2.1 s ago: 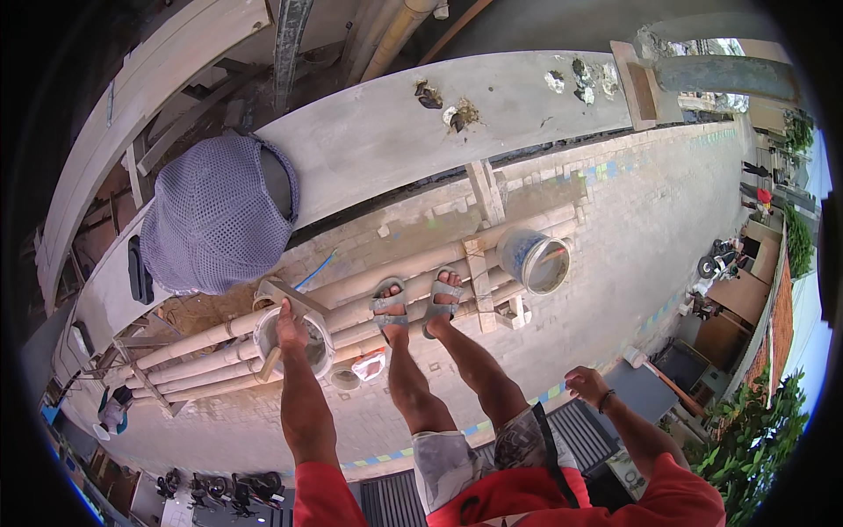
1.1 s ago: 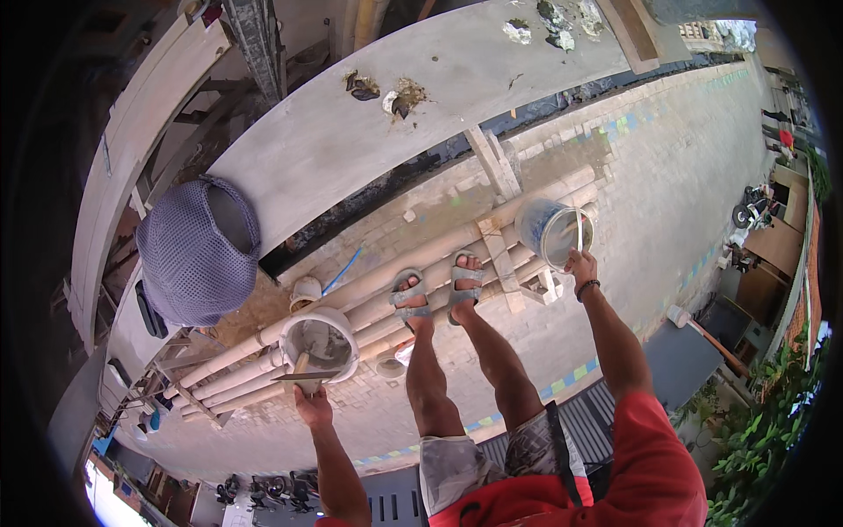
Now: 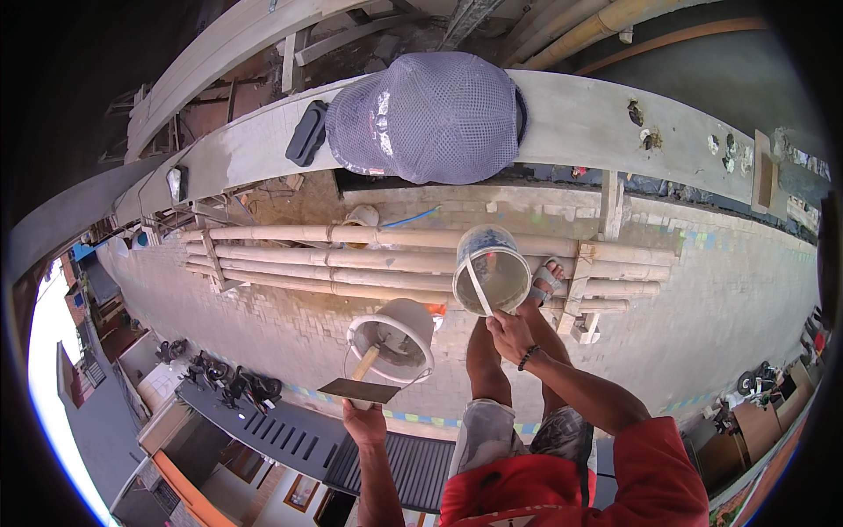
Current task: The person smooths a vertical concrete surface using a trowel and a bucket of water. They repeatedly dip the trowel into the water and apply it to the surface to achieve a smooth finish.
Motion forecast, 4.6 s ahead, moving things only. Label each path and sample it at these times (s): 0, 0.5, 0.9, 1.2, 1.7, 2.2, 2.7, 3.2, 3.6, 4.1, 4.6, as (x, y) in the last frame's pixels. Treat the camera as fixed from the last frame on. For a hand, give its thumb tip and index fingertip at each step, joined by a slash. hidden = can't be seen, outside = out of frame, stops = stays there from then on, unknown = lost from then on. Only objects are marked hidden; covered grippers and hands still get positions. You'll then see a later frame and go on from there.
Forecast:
white bucket of mortar: (391, 344) (395, 372) (403, 385) (411, 384) (399, 373) (377, 400) (347, 398) (363, 502) outside (742, 472) (705, 466)
blue and white water bucket: (491, 271) (424, 281) (418, 270) stops
flat rectangular finishing trowel: (360, 391) (368, 424) (386, 436) (390, 429) (384, 414) (352, 421) (293, 430) outside outside (734, 477) (705, 486)
left hand: (342, 399)/(349, 386) (356, 434)/(360, 420) (370, 446)/(375, 433) (376, 439)/(381, 428) (369, 422)/(375, 412) (341, 430)/(344, 414) (270, 444)/(274, 419) outside/(206, 507) unknown
right hand: (489, 319)/(493, 322) (409, 310)/(413, 313) (402, 302)/(408, 304) (406, 306)/(409, 299) (553, 286)/(554, 273) (641, 345)/(637, 341) (638, 388)/(640, 388) (649, 416)/(649, 401) unknown

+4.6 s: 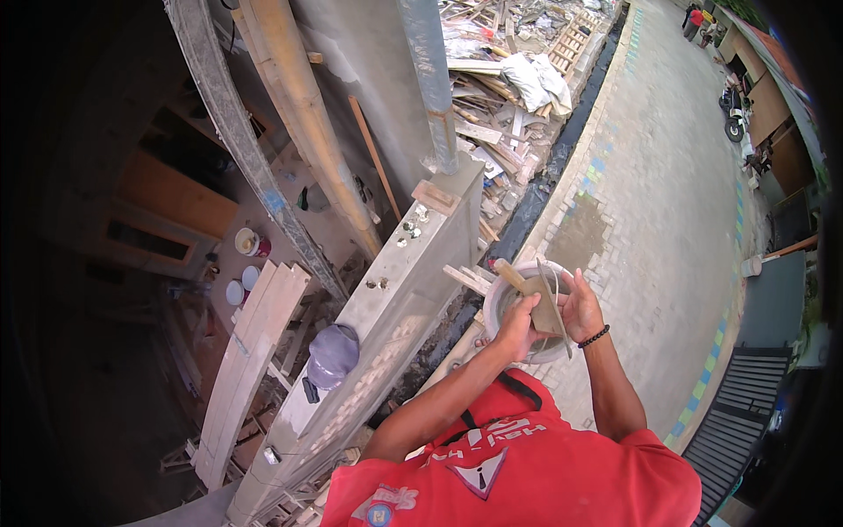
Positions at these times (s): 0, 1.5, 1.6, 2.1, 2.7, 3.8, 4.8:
white bucket of mortar: (527, 311) (596, 363) (599, 360) (580, 318) (538, 290) (530, 283) (529, 284)
flat rectangular finishing trowel: (552, 308) (379, 377) (381, 375) (403, 362) (428, 353) (485, 257) (458, 274)
left hand: (535, 293)/(549, 291) (359, 372)/(370, 362) (360, 370)/(371, 361) (384, 359)/(396, 347) (412, 344)/(415, 342) (479, 247)/(485, 253) (448, 270)/(453, 272)
right hand: (583, 267)/(559, 272) (630, 352)/(639, 346) (630, 350)/(638, 343) (601, 314)/(605, 305) (553, 285)/(554, 278) (550, 277)/(555, 271) (455, 206)/(451, 198)

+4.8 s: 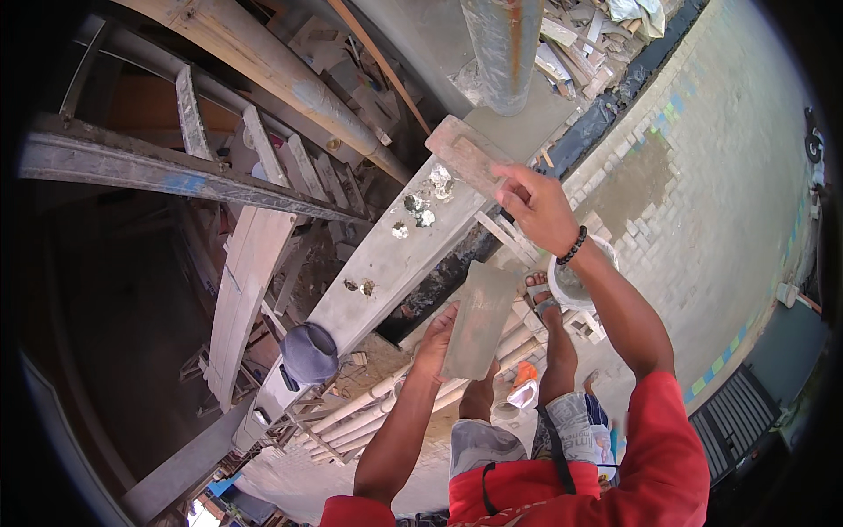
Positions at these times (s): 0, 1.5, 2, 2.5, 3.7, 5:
flat rectangular finishing trowel: (481, 320) (549, 87) (545, 85) stops
left hand: (464, 316)/(474, 306) (487, 377)/(482, 373) (491, 377)/(484, 374) (503, 371)/(497, 363) stops
right hand: (502, 199)/(496, 178) (567, 86)/(560, 78) (556, 85)/(548, 78) stops

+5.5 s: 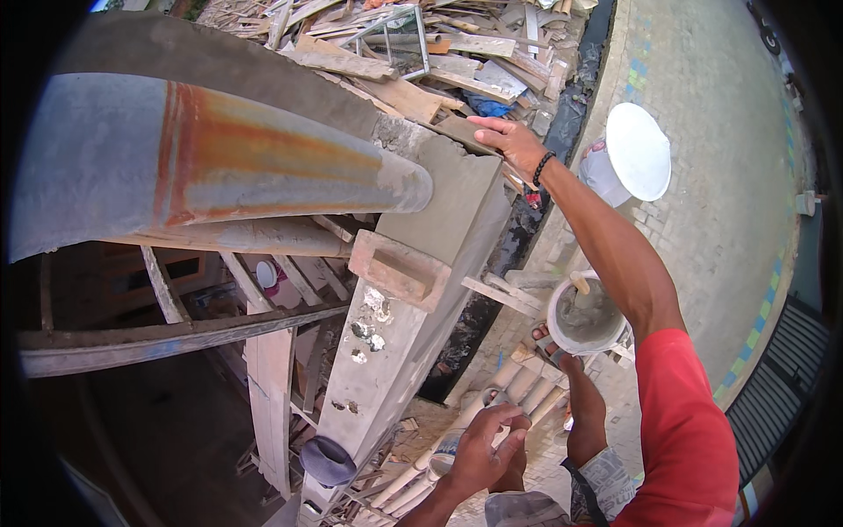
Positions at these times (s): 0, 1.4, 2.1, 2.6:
flat rectangular finishing trowel: (466, 134) (458, 120) (452, 109) (451, 106)
left hand: (520, 431)/(515, 409) (415, 108)/(424, 98) (405, 107)/(405, 98) (409, 97)/(415, 92)
right hand: (475, 134)/(466, 123) (468, 120)/(459, 105) (469, 108)/(456, 103) (469, 107)/(459, 104)

